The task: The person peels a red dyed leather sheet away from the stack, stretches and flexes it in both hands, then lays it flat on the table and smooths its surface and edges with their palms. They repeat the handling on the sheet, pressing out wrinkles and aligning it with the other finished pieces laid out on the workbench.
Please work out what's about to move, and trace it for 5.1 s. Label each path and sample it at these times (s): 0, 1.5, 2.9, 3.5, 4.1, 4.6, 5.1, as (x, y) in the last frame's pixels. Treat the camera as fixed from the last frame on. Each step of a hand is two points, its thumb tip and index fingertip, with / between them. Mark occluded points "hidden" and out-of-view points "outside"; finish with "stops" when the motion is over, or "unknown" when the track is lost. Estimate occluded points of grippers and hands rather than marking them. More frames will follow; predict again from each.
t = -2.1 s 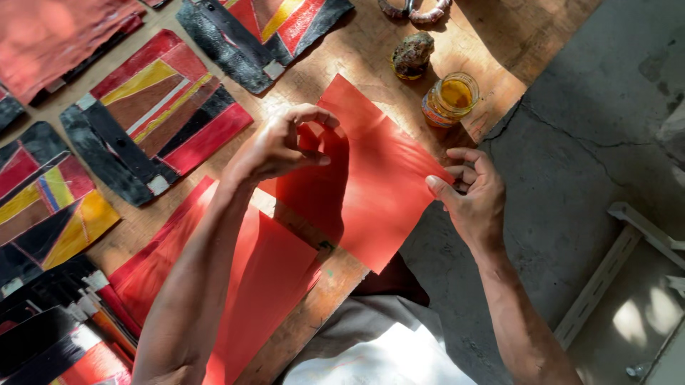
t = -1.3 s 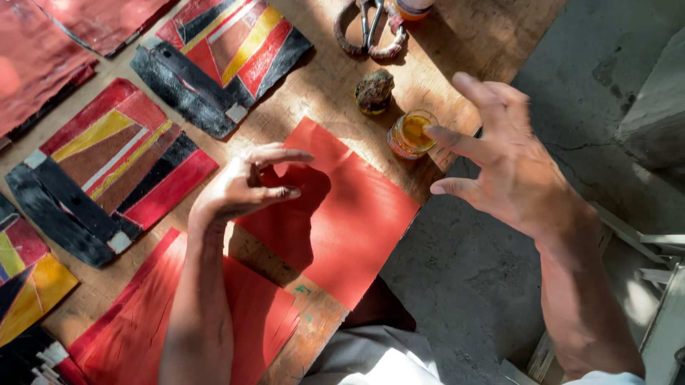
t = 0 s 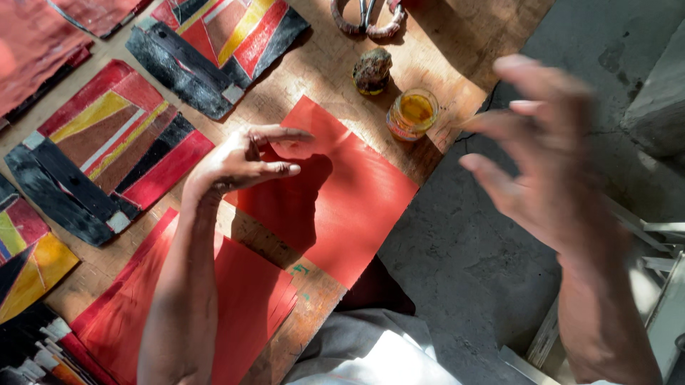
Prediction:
left hand: (298, 172)/(307, 139) (292, 172)/(307, 129) (317, 175)/(327, 135) (312, 173)/(324, 135) (302, 160)/(308, 133) (297, 157)/(303, 130) (295, 160)/(303, 132)
right hand: (455, 164)/(470, 123) (408, 264)/(390, 220) (419, 298)/(371, 269) (418, 292)/(373, 275) (461, 185)/(457, 125) (421, 137)/(412, 63) (491, 150)/(503, 113)

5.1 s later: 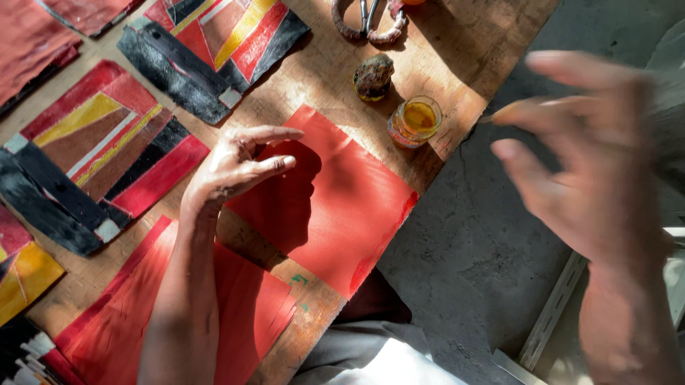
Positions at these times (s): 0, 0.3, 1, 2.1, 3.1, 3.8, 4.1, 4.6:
red leather sheet: (323, 200) (323, 200) (323, 200) (323, 200) (332, 211) (337, 214) (340, 225) (389, 195)
left hand: (290, 165)/(298, 137) (292, 168)/(299, 137) (293, 168)/(301, 137) (295, 166)/(302, 135) (328, 144)/(345, 124) (330, 167)/(344, 165) (336, 179)/(351, 181) (337, 239)/(346, 151)
right hand: (489, 159)/(503, 123) (431, 249)/(416, 185) (402, 300)/(364, 257) (378, 325)/(338, 299) (432, 235)/(405, 192) (422, 237)/(390, 204) (398, 334)/(367, 314) (526, 234)/(540, 200)

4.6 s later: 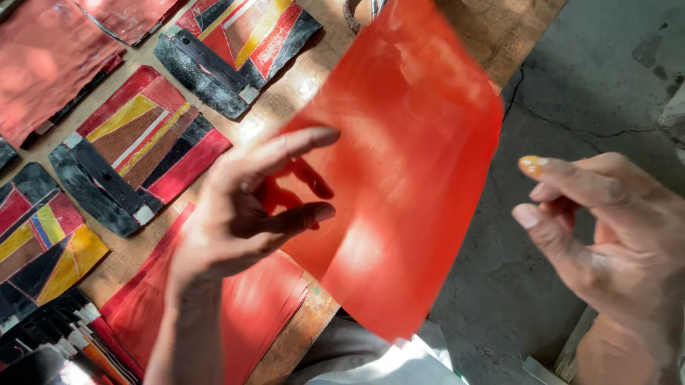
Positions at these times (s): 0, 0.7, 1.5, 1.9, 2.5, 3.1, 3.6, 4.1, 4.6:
red leather sheet: (380, 171) (353, 196) (347, 193) stops
left hand: (332, 212)/(335, 128) (292, 220)/(311, 164) (303, 209)/(310, 159) (294, 215)/(311, 165) (302, 212)/(314, 165) (294, 217)/(310, 166) (293, 216)/(307, 168) (296, 212)/(308, 171) (298, 207)/(306, 167)
right hand: (524, 212)/(535, 176) (453, 182)/(453, 104) (448, 143)/(423, 98) (502, 186)/(540, 117) (438, 250)/(424, 201) (404, 285)/(385, 250) (385, 310)/(360, 283) (388, 315)/(353, 285) (445, 224)/(418, 183)

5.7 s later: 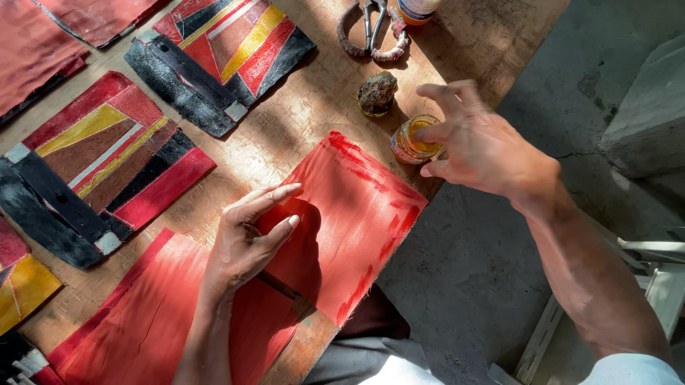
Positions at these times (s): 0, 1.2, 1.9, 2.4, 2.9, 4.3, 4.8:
red leather sheet: (338, 225) (338, 225) (338, 225) (338, 225) (338, 225) (342, 221) (294, 177)
left hand: (297, 219)/(298, 185) (298, 221)/(301, 190) (294, 225)/(296, 193) (296, 219)/(300, 189) (298, 212)/(302, 184) (312, 220)/(335, 182) (292, 248)/(283, 153)
right hand: (424, 178)/(412, 144) (405, 296)/(386, 246) (388, 315)/(353, 276) (400, 309)/(361, 273) (399, 341)/(347, 302) (440, 260)/(416, 217) (457, 186)/(448, 136)

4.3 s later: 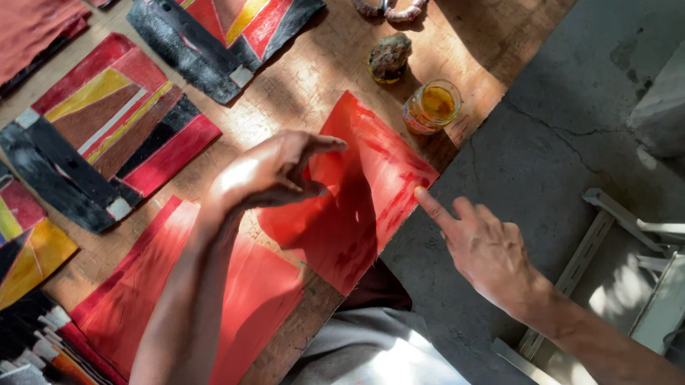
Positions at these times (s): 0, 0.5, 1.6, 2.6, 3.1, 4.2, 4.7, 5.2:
red leather sheet: (349, 192) (297, 139) (340, 186) (329, 197) stops
left hand: (317, 190)/(342, 152) (292, 213)/(282, 112) (348, 225)/(287, 175) (330, 247)/(274, 194) (332, 252)/(280, 195) (334, 275)/(304, 211) (339, 272)/(307, 221) (304, 239)/(278, 192)
right hand: (448, 235)/(426, 190) (470, 156)/(463, 100) (462, 141)/(450, 98) (435, 263)/(427, 198) (416, 290)/(390, 248) (393, 317)/(373, 287) (399, 305)/(397, 242) (393, 313)/(351, 292)

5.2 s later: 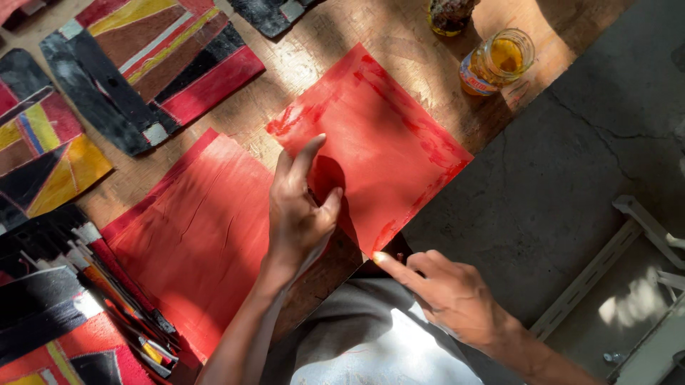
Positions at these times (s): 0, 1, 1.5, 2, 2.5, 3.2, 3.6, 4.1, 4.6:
left hand: (337, 190)/(319, 136) (330, 91)/(328, 77) (321, 86)/(318, 48) (321, 92)/(317, 50) (329, 99)/(324, 53) (330, 103)/(326, 57) stops
right hand: (416, 279)/(379, 250) (461, 223)/(434, 185) (500, 108)/(505, 60) (522, 119)/(528, 63) (453, 224)/(450, 151) (426, 255)/(402, 203) (428, 261)/(382, 223) (442, 235)/(433, 178) (459, 220)/(424, 176)

